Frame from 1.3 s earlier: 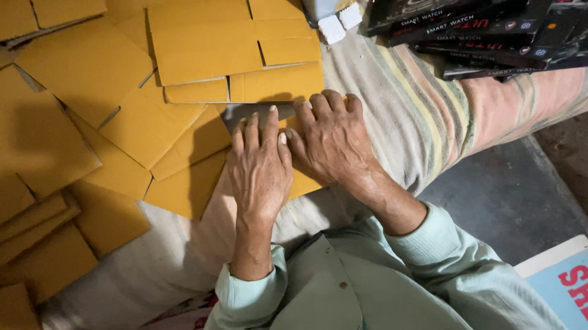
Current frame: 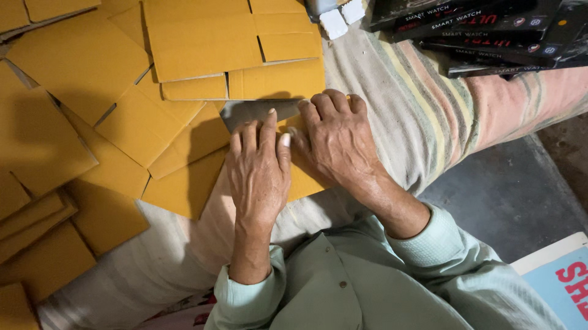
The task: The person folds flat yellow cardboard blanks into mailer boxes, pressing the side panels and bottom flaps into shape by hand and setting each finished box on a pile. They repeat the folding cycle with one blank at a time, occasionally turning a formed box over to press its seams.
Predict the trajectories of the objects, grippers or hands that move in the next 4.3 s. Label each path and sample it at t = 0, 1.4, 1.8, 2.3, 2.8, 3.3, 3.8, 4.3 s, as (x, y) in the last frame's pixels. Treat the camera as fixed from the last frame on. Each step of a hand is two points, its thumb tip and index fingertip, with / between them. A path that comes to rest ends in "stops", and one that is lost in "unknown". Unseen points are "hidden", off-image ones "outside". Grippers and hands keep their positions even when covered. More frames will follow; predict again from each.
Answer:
left hand: (286, 139)/(272, 114) (289, 138)/(271, 113) (295, 152)/(273, 112) (302, 159)/(274, 112) (321, 188)/(274, 114) (321, 185)/(277, 114) (318, 186)/(273, 113) (289, 149)/(273, 112)
right hand: (296, 128)/(306, 101) (297, 133)/(301, 100) (300, 129)/(301, 101) (300, 129)/(301, 100) (298, 130)/(301, 100) (311, 124)/(314, 94) (290, 144)/(293, 102) (330, 121)/(333, 84)

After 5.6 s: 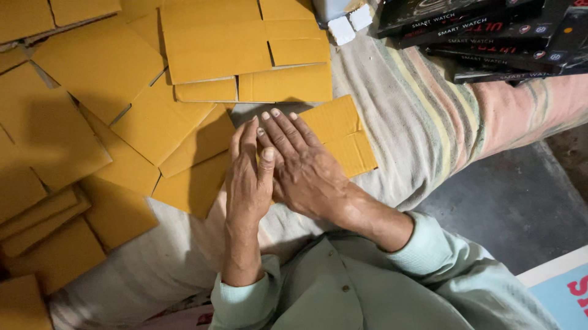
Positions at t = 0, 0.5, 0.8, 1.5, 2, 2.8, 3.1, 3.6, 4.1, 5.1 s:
left hand: (273, 148)/(256, 115) (278, 149)/(261, 116) (277, 149)/(258, 117) (277, 145)/(261, 125) (302, 133)/(266, 118) (311, 133)/(291, 106) (268, 142)/(250, 118) (287, 139)/(274, 111) (306, 137)/(280, 112) (285, 147)/(277, 116)
right hand: (263, 176)/(259, 128) (293, 154)/(307, 104) (276, 175)/(274, 125) (303, 130)/(313, 105) (316, 124)/(331, 98) (320, 125)/(329, 98) (319, 124)/(327, 97) (328, 121)/(331, 98) (314, 125)/(326, 96) (320, 126)/(325, 102)

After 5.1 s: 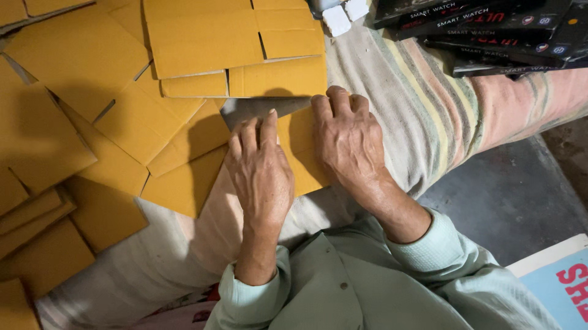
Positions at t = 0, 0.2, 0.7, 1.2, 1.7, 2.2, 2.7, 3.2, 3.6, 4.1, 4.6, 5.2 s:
left hand: (278, 144)/(270, 112) (283, 142)/(269, 113) (282, 144)/(270, 112) (278, 149)/(270, 111) (284, 146)/(272, 115) (276, 145)/(270, 112) (291, 139)/(276, 109) (291, 140)/(268, 109) (289, 143)/(276, 110) (291, 146)/(274, 112) (281, 146)/(255, 116) (252, 154)/(255, 137)
right hand: (315, 122)/(320, 97) (300, 134)/(322, 102) (312, 128)/(321, 98) (319, 128)/(320, 95) (311, 131)/(322, 97) (322, 125)/(321, 92) (306, 128)/(313, 94) (302, 130)/(313, 90) (303, 129)/(302, 91) (296, 138)/(301, 98) (324, 130)/(325, 91) (342, 121)/(350, 96)

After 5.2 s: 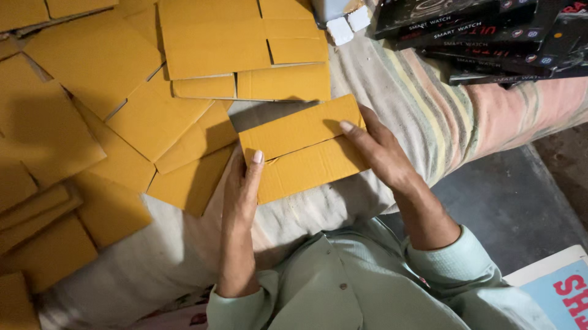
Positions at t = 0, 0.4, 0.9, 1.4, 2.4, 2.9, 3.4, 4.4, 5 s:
yellow cardboard box: (306, 148) (305, 146) (313, 165) (317, 181) (316, 162) (310, 165) (309, 162) (308, 173) (306, 160)
left hand: (257, 154)/(259, 139) (261, 164)/(240, 128) (236, 171)/(233, 135) (256, 208)/(262, 182) (327, 199)/(291, 128) (283, 176)/(248, 159) (283, 176)/(245, 157) (275, 165)/(253, 139) (251, 154)/(249, 127)
right hand: (344, 125)/(351, 102) (363, 119)/(354, 85) (382, 136)/(364, 113) (394, 168)/(366, 111) (356, 148)/(348, 101) (339, 130)/(335, 123) (362, 126)/(335, 123) (353, 157)/(357, 121) (290, 144)/(310, 100)

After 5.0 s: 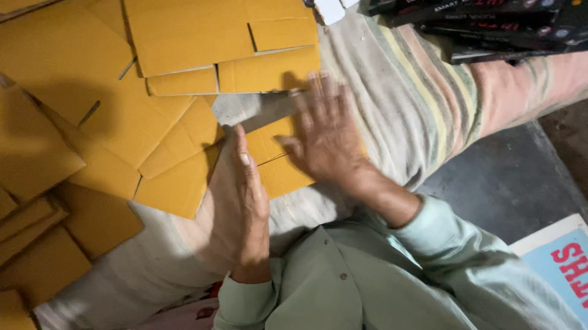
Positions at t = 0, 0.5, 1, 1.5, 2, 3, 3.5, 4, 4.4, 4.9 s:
left hand: (242, 150)/(238, 120) (262, 149)/(229, 127) (319, 136)/(301, 101) (299, 129)/(273, 102) (274, 141)/(254, 114) (273, 135)/(268, 126) (271, 136)/(267, 127) (278, 131)/(270, 127) (282, 128)/(269, 121) (283, 130)/(278, 122)
right hand: (282, 136)/(301, 87) (278, 143)/(277, 102) (321, 122)/(324, 82) (319, 120)/(322, 83) (322, 118)/(323, 83) (277, 135)/(274, 116) (276, 136)/(276, 123) (282, 130)/(292, 117) (295, 114)/(306, 107) (285, 132)/(289, 116)

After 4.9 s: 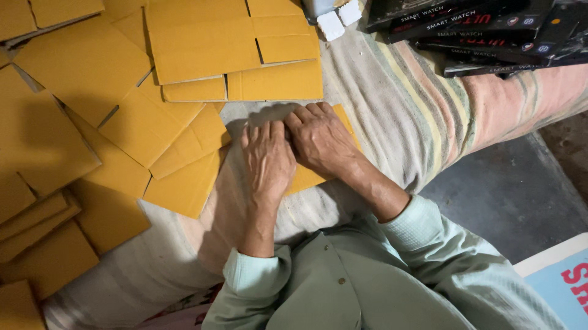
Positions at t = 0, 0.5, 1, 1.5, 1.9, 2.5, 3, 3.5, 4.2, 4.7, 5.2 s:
left hand: (286, 137)/(282, 130) (283, 131)/(271, 133) (318, 202)/(289, 142) (297, 199)/(273, 148) (311, 196)/(287, 142) (302, 199)/(287, 143) (299, 178)/(270, 141) (287, 157)/(260, 128) (274, 146)/(252, 124) (264, 153)/(241, 130) (258, 149)/(235, 129)
right hand: (288, 140)/(292, 124) (305, 123)/(320, 107) (302, 186)/(296, 125) (328, 174)/(318, 114) (309, 175)/(295, 129) (306, 173)/(292, 134) (309, 165)/(316, 118) (318, 134)/(326, 95) (309, 124)/(319, 86) (314, 122)/(325, 86) (314, 116)/(322, 79)

